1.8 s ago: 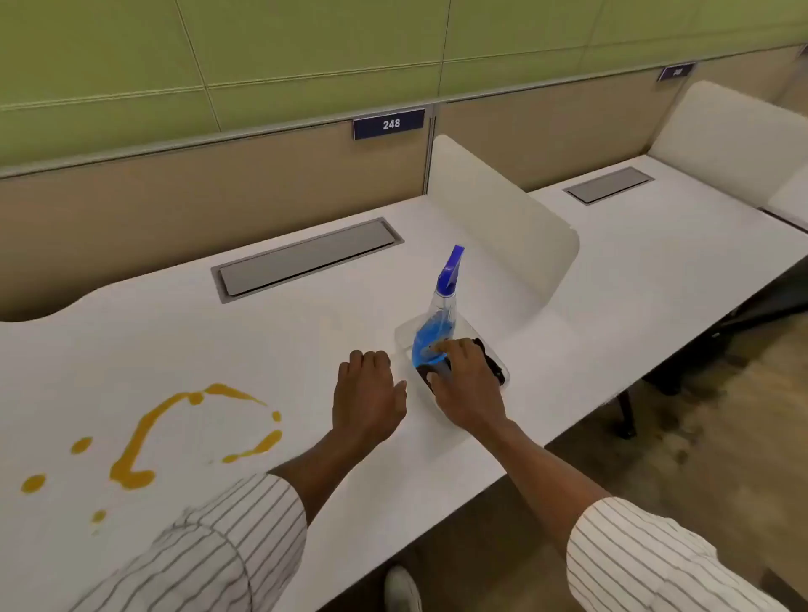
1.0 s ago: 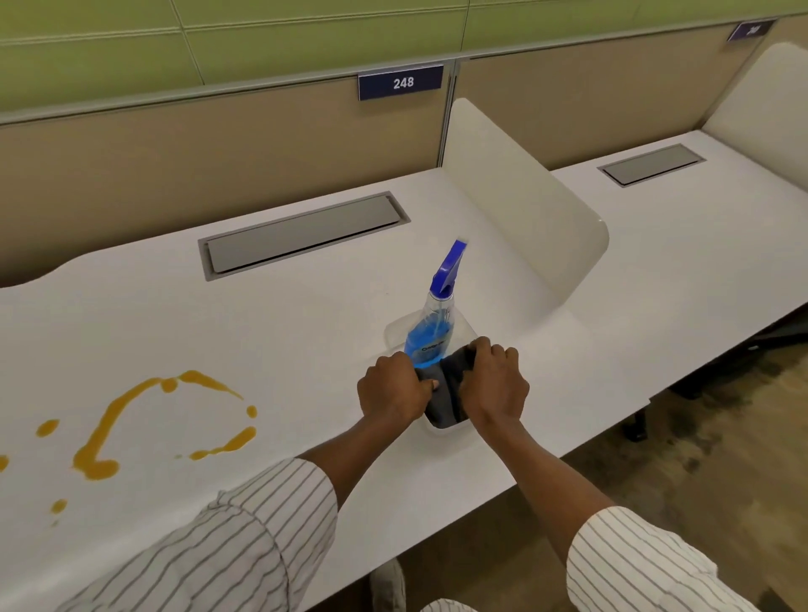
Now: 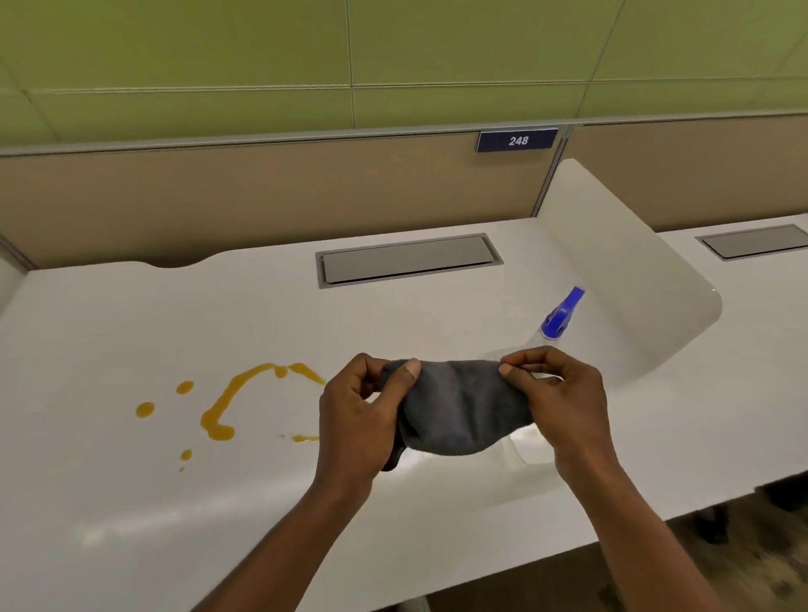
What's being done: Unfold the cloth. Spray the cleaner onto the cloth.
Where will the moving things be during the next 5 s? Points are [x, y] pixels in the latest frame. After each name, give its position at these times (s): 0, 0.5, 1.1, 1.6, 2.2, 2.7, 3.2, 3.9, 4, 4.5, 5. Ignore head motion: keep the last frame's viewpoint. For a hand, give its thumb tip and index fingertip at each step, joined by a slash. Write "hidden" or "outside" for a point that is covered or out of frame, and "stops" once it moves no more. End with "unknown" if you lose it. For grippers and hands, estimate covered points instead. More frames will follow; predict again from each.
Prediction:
dark grey microfiber cloth: [457, 406] [299, 473] [293, 483] [239, 500] [289, 463] [269, 484] [296, 461] [224, 475] [266, 457] [330, 447] [359, 446]
left hand: [406, 366]/[400, 387] [298, 379]/[268, 431] [277, 447]/[240, 461] [286, 398]/[277, 425] [274, 442]/[274, 423] [266, 444]/[267, 406] [273, 431]/[232, 395] [130, 340]/[259, 349] [202, 309]/[306, 296] [257, 330]/[306, 413] [290, 332]/[332, 406]
right hand: [505, 363]/[509, 361] [325, 495]/[347, 419] [347, 400]/[359, 393] [250, 492]/[279, 455] [331, 400]/[332, 395] [259, 521]/[277, 461] [345, 392]/[339, 377] [340, 287]/[333, 279] [331, 303]/[322, 304] [369, 359]/[381, 362] [519, 342]/[579, 329]

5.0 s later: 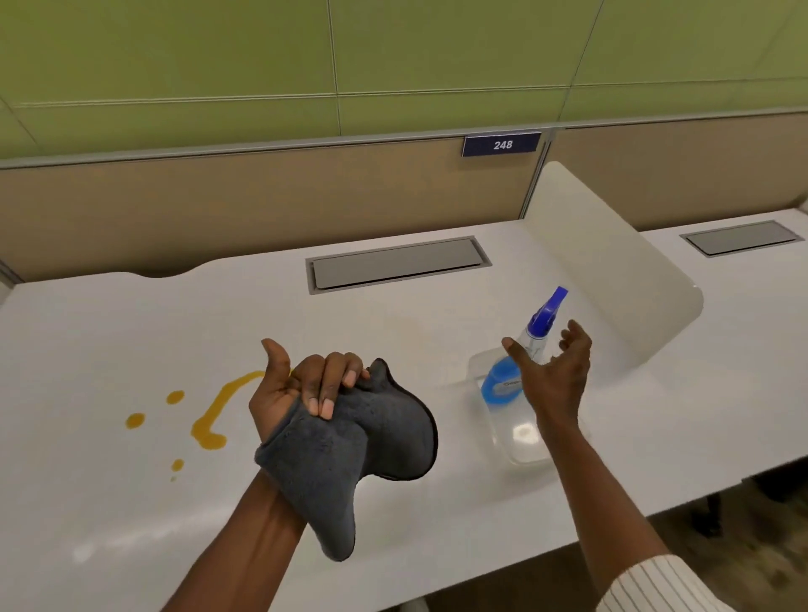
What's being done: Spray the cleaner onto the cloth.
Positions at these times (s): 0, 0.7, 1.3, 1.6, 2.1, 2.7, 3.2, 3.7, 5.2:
dark grey microfiber cloth: [347, 448] [303, 425] [255, 394] [251, 401] [242, 400] [271, 407] [333, 426] [332, 438] [272, 561]
spray bottle of blue cleaner: [521, 353] [535, 334] [385, 444] [379, 427] [374, 436] [430, 402] [459, 308] [438, 304] [436, 314]
left hand: [278, 339]/[320, 410] [214, 336]/[256, 392] [154, 328]/[202, 362] [152, 338]/[195, 371] [144, 343]/[184, 371] [183, 335]/[222, 376] [265, 335]/[297, 392] [268, 353]/[296, 407] [200, 457]/[209, 524]
right hand: [506, 342]/[565, 328] [525, 300]/[545, 275] [310, 407]/[320, 406] [303, 383]/[326, 391] [289, 404]/[311, 402] [403, 356]/[394, 339] [451, 265]/[452, 252] [422, 270]/[438, 261] [290, 513]/[285, 506]

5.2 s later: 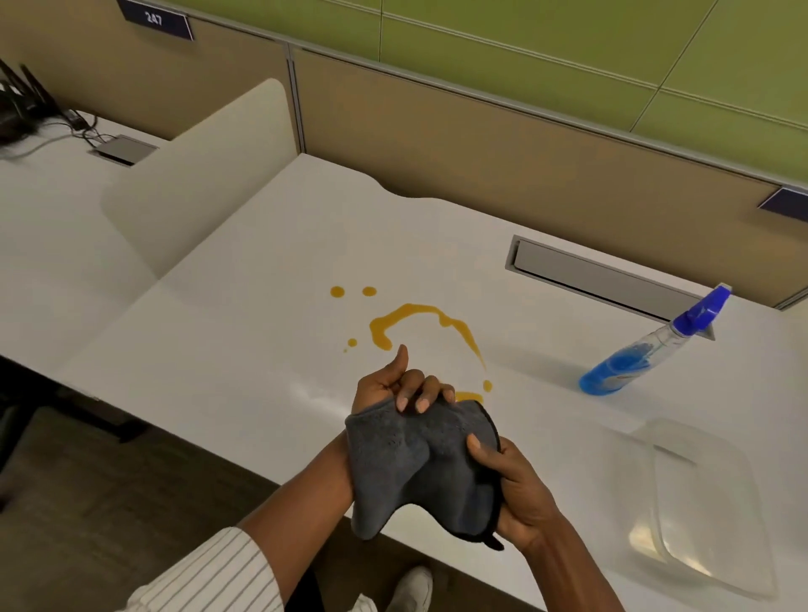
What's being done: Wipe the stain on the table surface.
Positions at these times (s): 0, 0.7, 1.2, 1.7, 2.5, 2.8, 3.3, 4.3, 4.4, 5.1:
dark grey microfiber cloth: [425, 464] [450, 390] [385, 407] [392, 369] [406, 395] [433, 376] [457, 394] [478, 389] [498, 389] [499, 360]
left hand: [408, 348]/[405, 403] [306, 423]/[300, 379] [296, 424]/[276, 365] [298, 426]/[279, 369] [309, 414]/[281, 365] [312, 414]/[281, 372] stops
right hand: [456, 439]/[441, 429] [430, 407]/[436, 414] [344, 452]/[346, 401] [354, 396]/[361, 354] [387, 447]/[379, 389] [394, 409]/[403, 364] [415, 422]/[428, 382] [446, 429]/[450, 386] [467, 425]/[472, 383] [472, 395]/[473, 356]

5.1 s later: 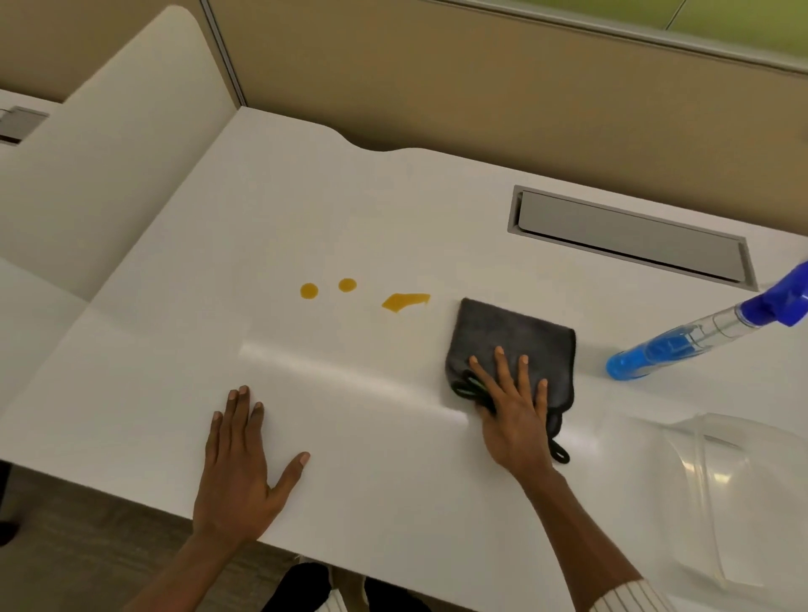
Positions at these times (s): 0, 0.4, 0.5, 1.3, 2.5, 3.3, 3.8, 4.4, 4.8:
dark grey microfiber cloth: [511, 358] [461, 334] [463, 360] [448, 345] [382, 317] [368, 321] [327, 324] [317, 308] [357, 290]
right hand: [483, 401]/[480, 356] [432, 382]/[426, 337] [443, 411]/[432, 365] [436, 398]/[421, 352] [366, 369]/[350, 327] [364, 366]/[341, 333] [325, 373]/[298, 340] [308, 356]/[287, 322] [343, 335]/[328, 301]

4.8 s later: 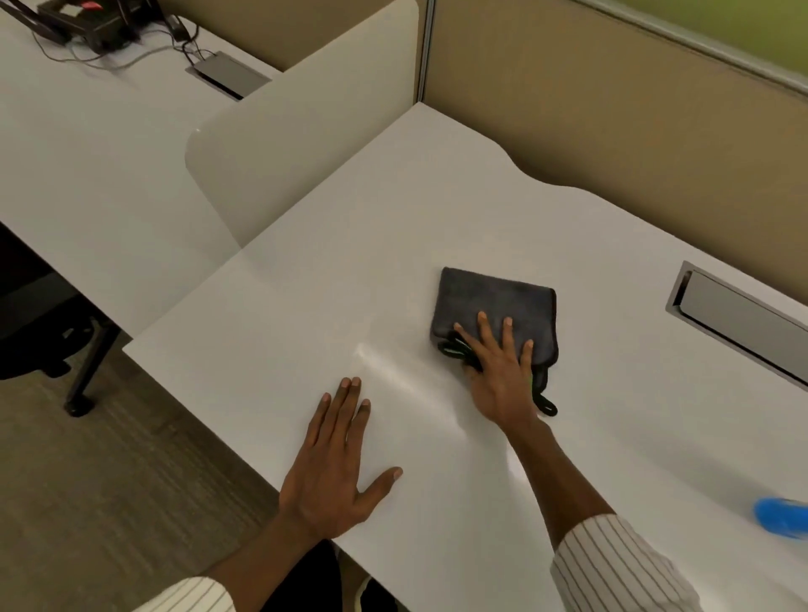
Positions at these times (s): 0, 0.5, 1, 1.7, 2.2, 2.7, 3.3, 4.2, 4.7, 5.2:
dark grey microfiber cloth: [495, 321] [448, 356] [478, 376] [503, 430] [567, 508] [549, 453] [494, 461] [449, 341] [469, 291] [539, 311]
right hand: [465, 361]/[461, 322] [421, 403]/[415, 358] [446, 419]/[444, 369] [454, 469]/[464, 416] [496, 519]/[533, 475] [496, 498]/[509, 438] [431, 523]/[445, 451] [414, 383]/[416, 332] [432, 328]/[436, 284] [498, 336]/[504, 300]

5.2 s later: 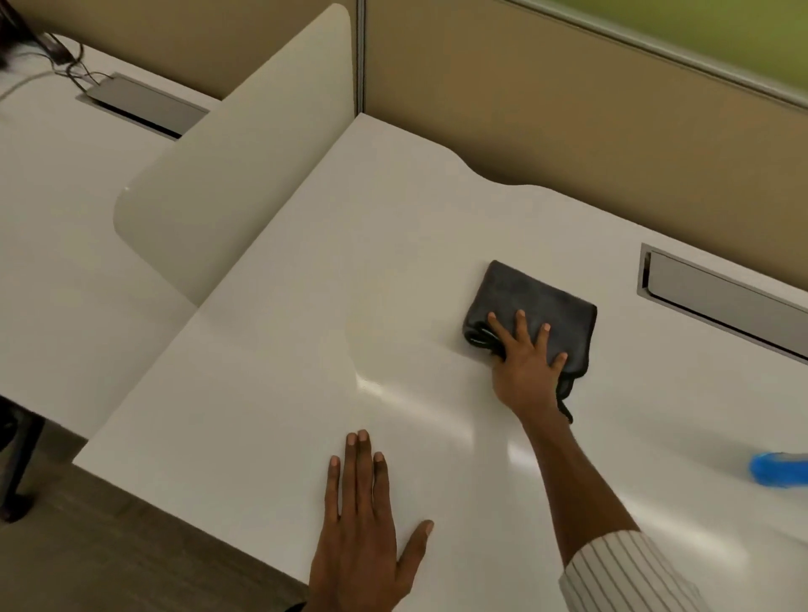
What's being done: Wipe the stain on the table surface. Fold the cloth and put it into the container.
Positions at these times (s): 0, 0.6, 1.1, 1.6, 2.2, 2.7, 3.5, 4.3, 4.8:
dark grey microfiber cloth: [532, 321] [539, 470] [613, 365] [631, 545] outside outside outside outside outside
left hand: [426, 516]/[371, 454] [424, 517]/[373, 449] [424, 516]/[374, 450] [433, 522]/[374, 459] outside/[625, 590] outside [631, 536]/[640, 548] outside outside
right hand: [495, 352]/[495, 314] [501, 535]/[501, 469] [580, 403]/[574, 364] [595, 607]/[584, 539] outside outside outside outside outside

